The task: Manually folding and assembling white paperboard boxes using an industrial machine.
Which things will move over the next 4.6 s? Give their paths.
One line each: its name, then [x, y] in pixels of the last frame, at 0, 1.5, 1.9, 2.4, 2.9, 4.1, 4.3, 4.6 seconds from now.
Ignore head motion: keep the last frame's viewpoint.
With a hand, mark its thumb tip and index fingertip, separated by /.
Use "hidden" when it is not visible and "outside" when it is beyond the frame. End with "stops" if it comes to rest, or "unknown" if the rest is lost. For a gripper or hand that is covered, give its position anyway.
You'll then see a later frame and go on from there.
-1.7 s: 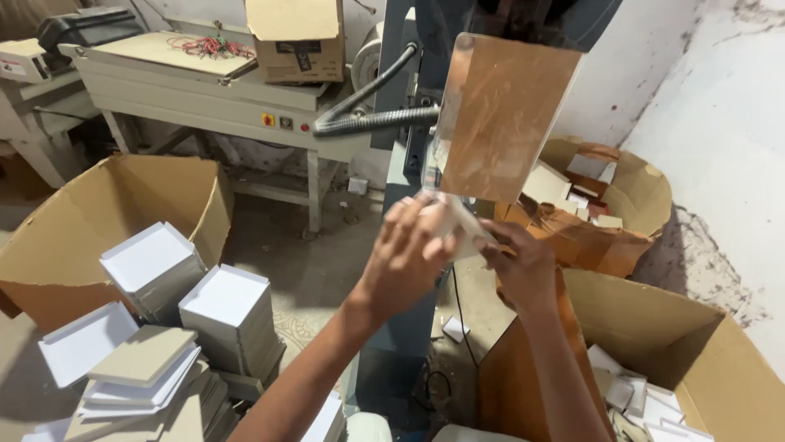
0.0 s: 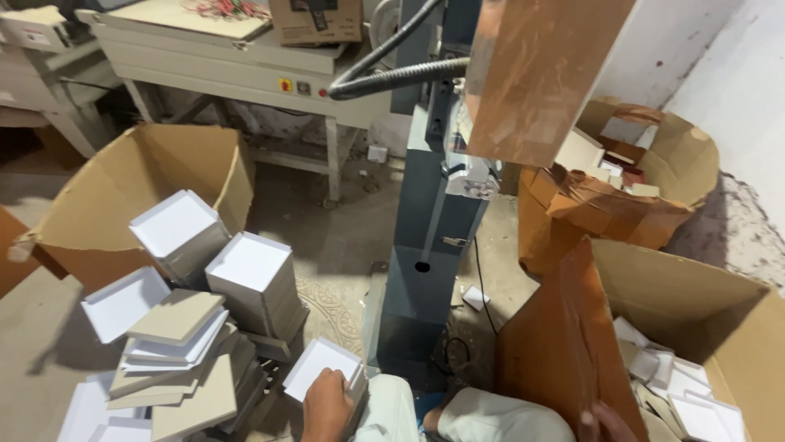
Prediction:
shallow white paperboard box: [321, 370] [484, 187] [468, 195] [464, 188] [486, 193] [451, 222] [461, 203] [450, 213]
left hand: [342, 386]/[343, 385] [448, 188]/[460, 178] [429, 185]/[442, 164] [425, 181]/[436, 162] [462, 196]/[468, 189] [408, 231]/[425, 211] [420, 203]/[431, 190] [416, 212]/[422, 202]
right hand: [598, 430]/[600, 421] [491, 203]/[504, 175] [495, 201]/[504, 182] [486, 198]/[494, 173] [492, 219]/[495, 193] [497, 154]/[497, 158] [523, 162]/[518, 162] [476, 146]/[490, 141]

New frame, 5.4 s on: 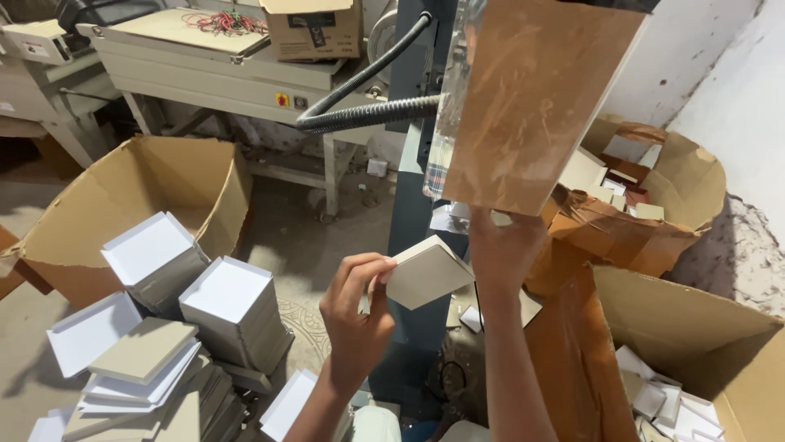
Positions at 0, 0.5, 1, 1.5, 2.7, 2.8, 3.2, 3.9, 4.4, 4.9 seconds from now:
shallow white paperboard box: [428, 271] [438, 280] [430, 269] [462, 231] [454, 233] [456, 234] [464, 266] outside outside outside
left hand: [385, 270]/[389, 262] [401, 270]/[404, 265] [391, 263]/[395, 258] [419, 220]/[428, 203] [412, 226]/[424, 203] [412, 226]/[424, 204] [437, 298]/[414, 217] outside/[387, 362] outside/[357, 373] outside/[428, 391]
right hand: [475, 189]/[490, 182] [463, 214]/[469, 200] [496, 213]/[497, 213] [501, 247]/[503, 218] [496, 245]/[499, 225] [498, 246]/[501, 226] [497, 307]/[495, 289] outside outside outside/[566, 418]

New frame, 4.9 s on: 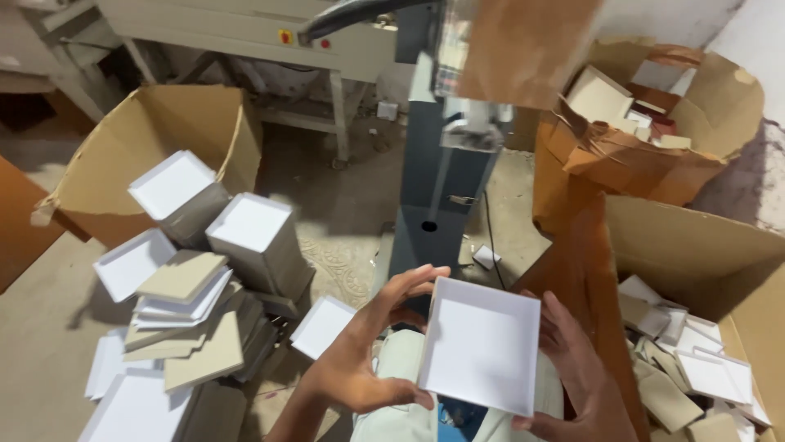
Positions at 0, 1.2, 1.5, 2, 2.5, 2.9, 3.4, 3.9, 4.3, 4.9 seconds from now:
shallow white paperboard box: [481, 345] [662, 324] stops
shallow white paperboard box: [323, 327] [327, 319] [429, 301] [454, 128] [459, 136] [445, 128] [466, 135] [453, 136] [471, 132] [454, 134]
left hand: [429, 410]/[422, 265] [341, 350]/[341, 341] [386, 300]/[383, 296] [419, 123]/[425, 96] [422, 128]/[434, 107] [417, 125]/[426, 103] [438, 139]/[446, 118] [422, 124]/[429, 106] [449, 134]/[463, 116] [416, 127]/[421, 109]

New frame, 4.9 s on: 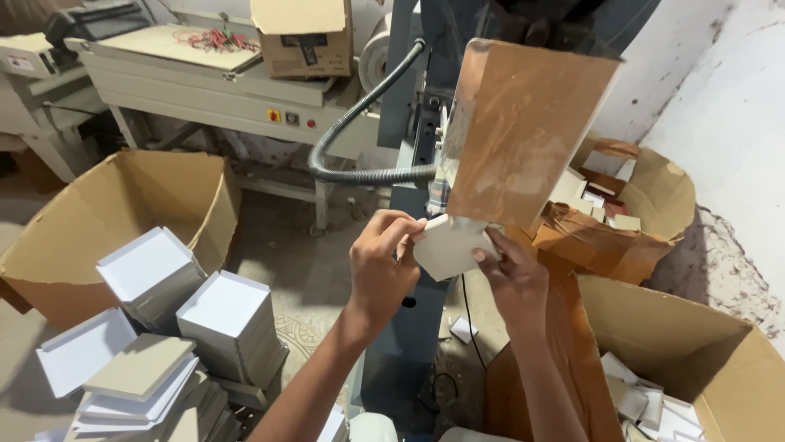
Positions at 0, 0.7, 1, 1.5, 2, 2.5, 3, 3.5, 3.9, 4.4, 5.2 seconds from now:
shallow white paperboard box: [451, 247] [458, 334] [473, 354] [494, 373] outside outside outside outside outside outside hidden
shallow white paperboard box: [331, 425] [331, 425] [331, 425] [331, 425] [303, 429] [424, 413] [452, 247] [456, 242] [456, 249] [470, 245] [484, 254]
left hand: [413, 236]/[419, 221] [415, 382]/[393, 257] [416, 413]/[401, 273] [438, 437]/[420, 304] outside [382, 396]/[380, 388] [417, 234]/[430, 214] [430, 241]/[446, 225] [420, 234]/[432, 216] [450, 251]/[465, 242] [449, 262]/[465, 245]
right hand: [477, 254]/[486, 231] [498, 408]/[520, 301] [520, 430]/[547, 293] outside/[581, 318] unknown

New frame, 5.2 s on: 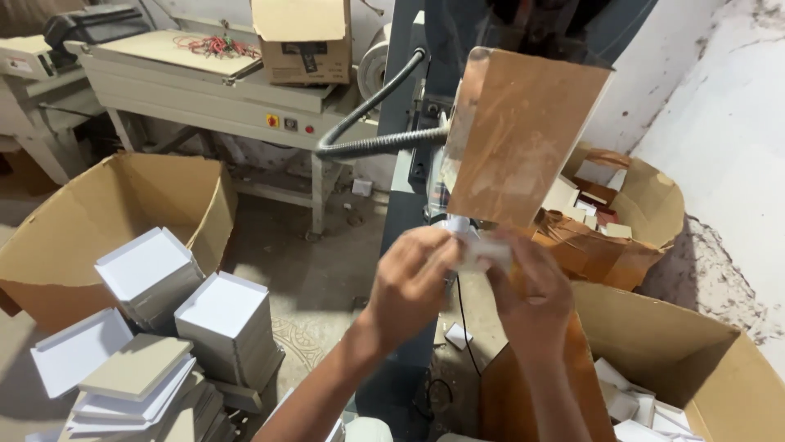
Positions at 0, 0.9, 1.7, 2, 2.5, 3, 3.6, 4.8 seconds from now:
shallow white paperboard box: [481, 250] [488, 270] outside hidden hidden hidden hidden hidden
shallow white paperboard box: [286, 416] [286, 416] [294, 427] [415, 367] [443, 231] [464, 238] [442, 233] [441, 239]
left hand: [447, 255]/[462, 238] [418, 283]/[425, 258] outside [384, 348]/[381, 346] [410, 221]/[424, 205] [423, 237]/[442, 227] [418, 229]/[434, 215] [407, 229]/[417, 213]
right hand: [482, 264]/[489, 236] [535, 289]/[537, 277] outside [448, 368]/[456, 337] [473, 245]/[478, 222] [489, 252]/[509, 222] [469, 248]/[478, 224] [475, 249]/[480, 227]

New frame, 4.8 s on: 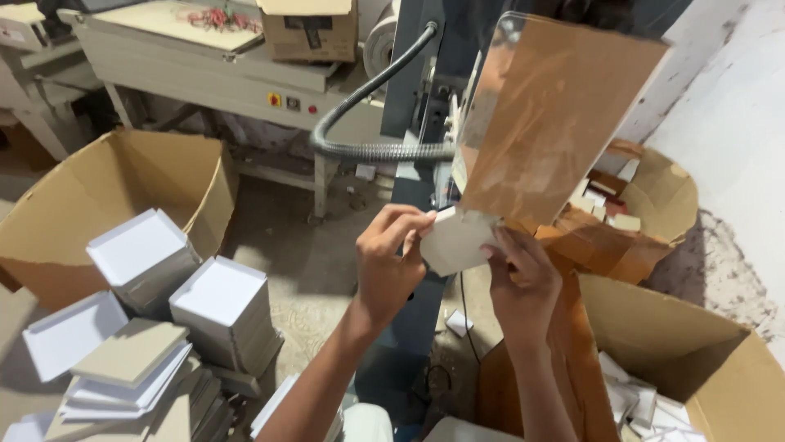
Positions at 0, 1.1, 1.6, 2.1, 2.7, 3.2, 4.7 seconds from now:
shallow white paperboard box: [275, 406] [296, 413] [401, 398] [460, 236] [464, 226] [457, 236] [446, 242]
left hand: [418, 228]/[431, 211] [318, 434]/[314, 433] [361, 395]/[358, 391] [420, 227]/[439, 204] [432, 233]/[448, 219] [429, 226]/[437, 210] [401, 239]/[413, 219]

